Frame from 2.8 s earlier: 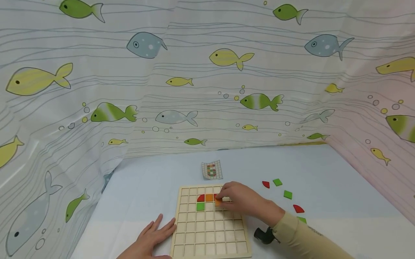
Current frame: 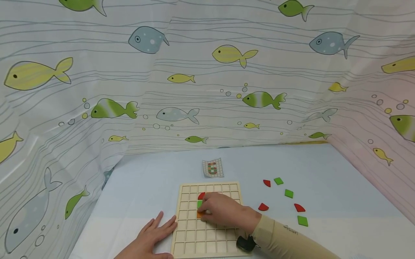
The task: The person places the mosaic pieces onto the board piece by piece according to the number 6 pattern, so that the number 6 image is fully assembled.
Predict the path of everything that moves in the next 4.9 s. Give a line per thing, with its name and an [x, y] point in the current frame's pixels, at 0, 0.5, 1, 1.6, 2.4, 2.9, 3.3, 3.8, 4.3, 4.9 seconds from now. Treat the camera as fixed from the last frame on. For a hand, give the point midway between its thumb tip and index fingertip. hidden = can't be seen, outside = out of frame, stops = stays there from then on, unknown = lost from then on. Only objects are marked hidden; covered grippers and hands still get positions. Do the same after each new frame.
green square tile: [302, 221] [302, 221] [302, 221] [302, 221] [302, 221] [303, 219] [304, 219] [303, 219] [295, 214] [263, 199]
right hand: [195, 218] [198, 217] [213, 209] [246, 205] [285, 210] [296, 221] [299, 224] [298, 224] [292, 217] [260, 205]

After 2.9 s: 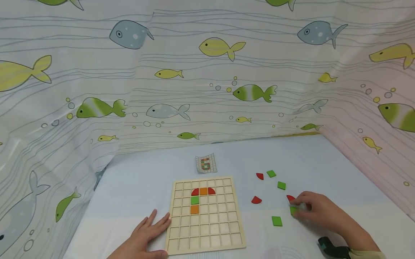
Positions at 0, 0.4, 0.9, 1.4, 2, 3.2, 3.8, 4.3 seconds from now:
green square tile: [294, 211] [295, 210] [295, 210] [286, 206] [255, 193] [208, 207] [204, 209] [203, 210]
right hand: [288, 212] [290, 216] [290, 215] [284, 209] [252, 198] [204, 210] [199, 213] [198, 214]

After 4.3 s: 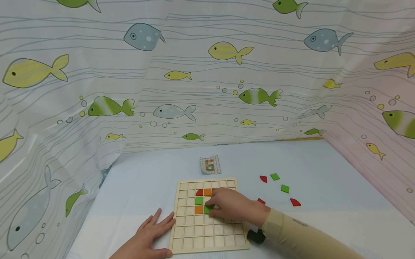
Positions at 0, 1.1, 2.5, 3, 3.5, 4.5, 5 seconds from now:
red quarter-circle tile: [295, 203] hidden [295, 201] [294, 202] [295, 201] [279, 195] [261, 193]
right hand: [203, 213] [246, 198] [290, 204] [289, 206] [289, 204] [274, 199] [256, 197]

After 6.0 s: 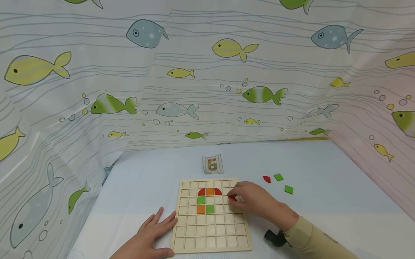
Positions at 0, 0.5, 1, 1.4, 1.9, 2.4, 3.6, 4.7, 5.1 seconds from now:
red quarter-circle tile: [232, 198] [223, 203] [219, 208] stops
right hand: [226, 201] [217, 208] [212, 212] [212, 212] [223, 208] [248, 202] [275, 225] [280, 226] [279, 225]

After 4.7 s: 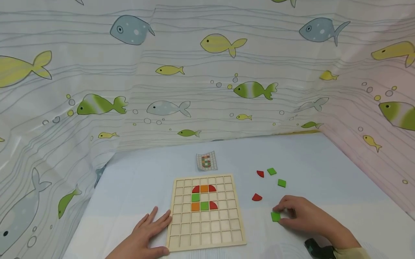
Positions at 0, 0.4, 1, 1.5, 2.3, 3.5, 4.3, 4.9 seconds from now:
green square tile: [276, 217] [275, 215] [271, 215] [261, 212] [230, 209] [214, 215] stops
right hand: [273, 220] [273, 219] [269, 220] [260, 216] [228, 212] [210, 221] [220, 214] [239, 206]

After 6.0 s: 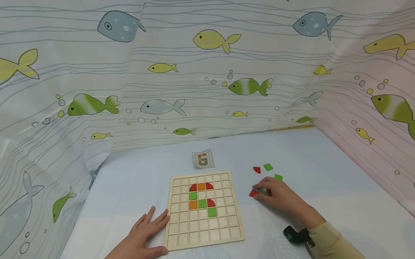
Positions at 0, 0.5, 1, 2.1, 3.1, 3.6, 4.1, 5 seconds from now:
red quarter-circle tile: [254, 193] [255, 194] [255, 195] [229, 209] [212, 223] stops
right hand: [251, 195] [250, 197] [250, 198] [224, 214] [207, 226] [209, 224] [235, 203] [275, 178]

